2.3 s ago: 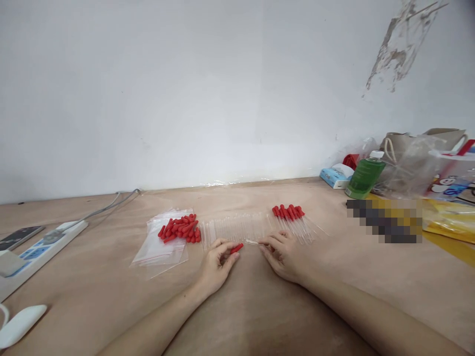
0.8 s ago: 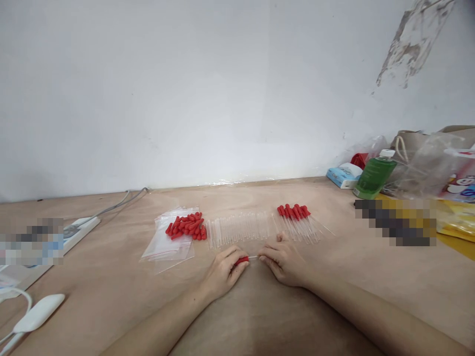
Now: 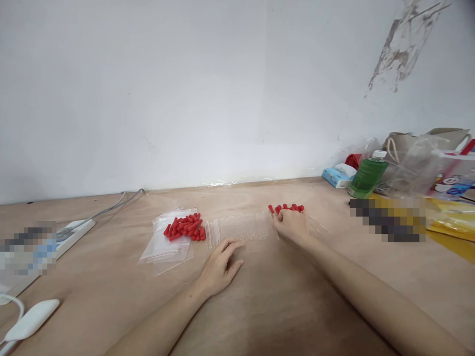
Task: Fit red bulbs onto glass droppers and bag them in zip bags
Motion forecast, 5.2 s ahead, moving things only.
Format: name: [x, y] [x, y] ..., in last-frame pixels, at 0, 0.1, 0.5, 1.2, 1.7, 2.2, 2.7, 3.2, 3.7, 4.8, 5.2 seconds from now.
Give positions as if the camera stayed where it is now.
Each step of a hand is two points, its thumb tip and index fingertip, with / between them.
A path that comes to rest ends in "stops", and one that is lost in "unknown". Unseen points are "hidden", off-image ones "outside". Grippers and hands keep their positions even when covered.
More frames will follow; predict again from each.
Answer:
red rubber bulb: hidden hidden hidden hidden hidden hidden [227, 236] [240, 252] [246, 261] [276, 205] [275, 209]
glass dropper tube: hidden hidden hidden [268, 218] [259, 237] [261, 234] [258, 238] [255, 250] [258, 259] [281, 214] hidden
left hand: [241, 261]/[247, 246] [241, 261]/[247, 246] [242, 260]/[249, 252] [201, 217]/[199, 216] [202, 216]/[191, 217] [198, 212]/[191, 213] [232, 237]/[230, 235] [245, 254]/[243, 256] [248, 264]/[251, 264] [241, 258]/[244, 249] [240, 259]/[244, 253]
right hand: [277, 213]/[282, 226] [276, 214]/[282, 225] [275, 217]/[280, 225] [272, 221]/[275, 224] [269, 243]/[264, 239] [269, 242]/[264, 238] [269, 242]/[263, 242] [266, 253]/[260, 253] [269, 256]/[262, 259] [282, 214]/[288, 227] [279, 215]/[283, 224]

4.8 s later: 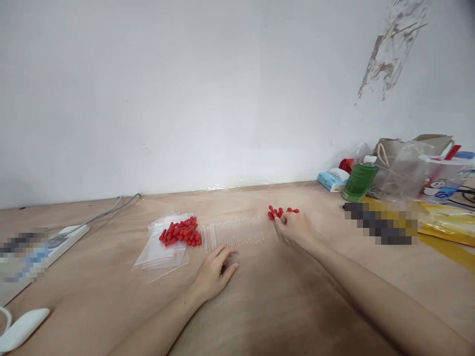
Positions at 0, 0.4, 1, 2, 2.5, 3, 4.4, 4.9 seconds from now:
glass dropper tube: [276, 219] hidden hidden [276, 228] stops
red rubber bulb: hidden hidden hidden hidden hidden [214, 227] [233, 264] [240, 255]
glass dropper tube: hidden hidden hidden [255, 237] [255, 238] [255, 240] [246, 262] [252, 258]
left hand: [236, 264]/[240, 254] [236, 264]/[240, 258] [236, 264]/[240, 265] [194, 218]/[191, 218] [195, 215]/[193, 214] [215, 227]/[212, 227] [241, 267]/[244, 268] [239, 266]/[240, 246]
right hand: [277, 218]/[283, 231] [275, 219]/[279, 228] [264, 224]/[265, 227] [264, 247]/[257, 241] [264, 247]/[258, 241] [265, 245]/[257, 241] [255, 261]/[250, 265] [260, 256]/[262, 263]

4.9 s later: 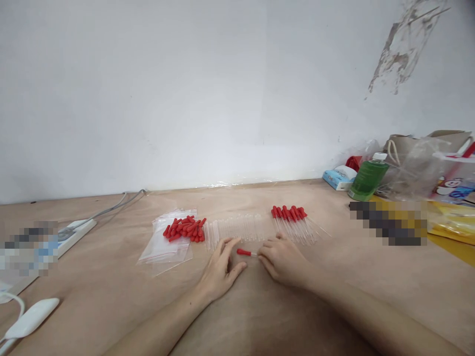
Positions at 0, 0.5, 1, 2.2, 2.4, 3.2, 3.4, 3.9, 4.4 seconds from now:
red rubber bulb: [243, 252] [270, 210] stops
glass dropper tube: [255, 255] [274, 219] hidden [279, 227] stops
red rubber bulb: hidden hidden hidden hidden hidden [234, 243] [234, 247] [235, 251] [238, 258]
glass dropper tube: hidden hidden [260, 229] [264, 241] [263, 243] [252, 240] [250, 243] [249, 251] [250, 255]
left hand: [242, 263]/[243, 243] [241, 265]/[245, 260] [242, 264]/[246, 263] [208, 219]/[204, 219] [206, 216]/[203, 218] [238, 246]/[240, 244] [238, 249]/[240, 247] [240, 253]/[243, 252] [243, 258]/[245, 260]
right hand: [263, 253]/[265, 260] [273, 217]/[276, 224] [260, 223]/[266, 226] [273, 249]/[266, 244] [273, 251]/[266, 245] [259, 244]/[254, 242] [258, 247]/[252, 245] [257, 252]/[251, 253] [256, 254]/[252, 258]

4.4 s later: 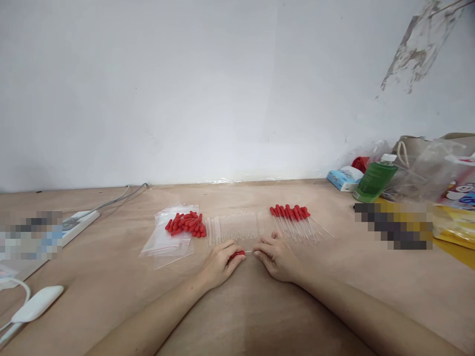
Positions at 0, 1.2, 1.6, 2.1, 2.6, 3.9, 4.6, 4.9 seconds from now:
red rubber bulb: [239, 254] [274, 209] [273, 208] hidden hidden hidden hidden hidden
glass dropper tube: [251, 252] [278, 219] hidden hidden hidden hidden hidden hidden
red rubber bulb: hidden hidden hidden hidden hidden [224, 225] [239, 240] [241, 241]
glass dropper tube: hidden hidden hidden [260, 225] [263, 233] [264, 233] [263, 235] [256, 246]
left hand: [244, 255]/[246, 257] [240, 255]/[244, 253] [239, 255]/[242, 254] [206, 219]/[205, 221] [196, 211]/[198, 209] [225, 220]/[227, 212] [238, 238]/[238, 234] [242, 246]/[238, 244]
right hand: [257, 252]/[253, 255] [278, 218]/[282, 228] [267, 219]/[271, 226] [262, 219]/[266, 224] [268, 241]/[270, 243] [270, 239]/[271, 239] [269, 244]/[262, 238] [264, 253]/[255, 247]

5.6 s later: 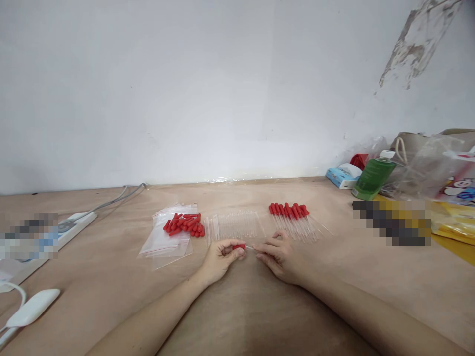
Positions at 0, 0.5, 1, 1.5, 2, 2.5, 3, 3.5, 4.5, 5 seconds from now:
red rubber bulb: [239, 246] [241, 253] [242, 256] [259, 213] [268, 208] stops
glass dropper tube: [252, 248] [253, 251] [253, 256] [267, 224] [272, 217] [273, 219] [274, 221] stops
glass dropper tube: hidden hidden hidden hidden hidden [261, 224] [258, 212] [256, 230] [252, 241] [252, 249]
left hand: [246, 251]/[246, 246] [248, 256]/[249, 255] [250, 260]/[253, 259] [242, 253]/[245, 238] [242, 253]/[246, 252] [241, 253]/[246, 252] [200, 217]/[198, 218] [193, 221]/[192, 226] [239, 245]/[243, 242] [243, 252]/[244, 253]
right hand: [262, 254]/[252, 251] [263, 252]/[258, 254] [261, 255]/[257, 258] [273, 228]/[270, 232] [273, 218]/[276, 225] [262, 222]/[267, 227] [265, 220]/[266, 222] [266, 237]/[260, 233] [266, 245]/[262, 248] [266, 248]/[260, 253]

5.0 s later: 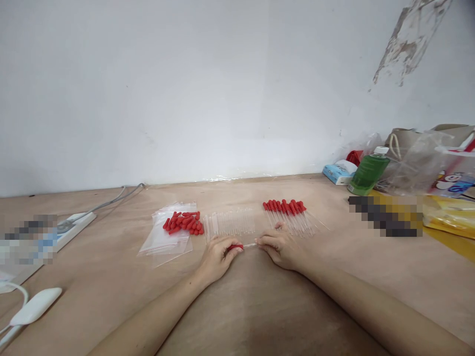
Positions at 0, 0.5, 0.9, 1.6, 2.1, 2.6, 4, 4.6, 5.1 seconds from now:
red rubber bulb: [237, 246] [237, 252] [246, 223] [266, 204] stops
glass dropper tube: [251, 245] [250, 250] [256, 232] [271, 214] hidden hidden hidden hidden hidden
red rubber bulb: hidden hidden hidden hidden hidden hidden [234, 242] [235, 243] [237, 253]
glass dropper tube: hidden hidden hidden hidden [253, 223] [264, 215] [250, 238] [249, 243] [251, 250]
left hand: [242, 248]/[243, 249] [244, 253]/[243, 254] [238, 246]/[237, 227] [240, 251]/[244, 250] [242, 253]/[245, 253] [196, 205]/[197, 208] [238, 245]/[239, 242] [239, 246]/[242, 246] [242, 254]/[245, 254]
right hand: [264, 243]/[258, 248] [258, 247]/[261, 254] [263, 233]/[265, 240] [266, 211]/[270, 217] [253, 217]/[257, 221] [268, 222]/[270, 225] [263, 240]/[259, 242] [261, 245]/[257, 247] [261, 247]/[258, 252]

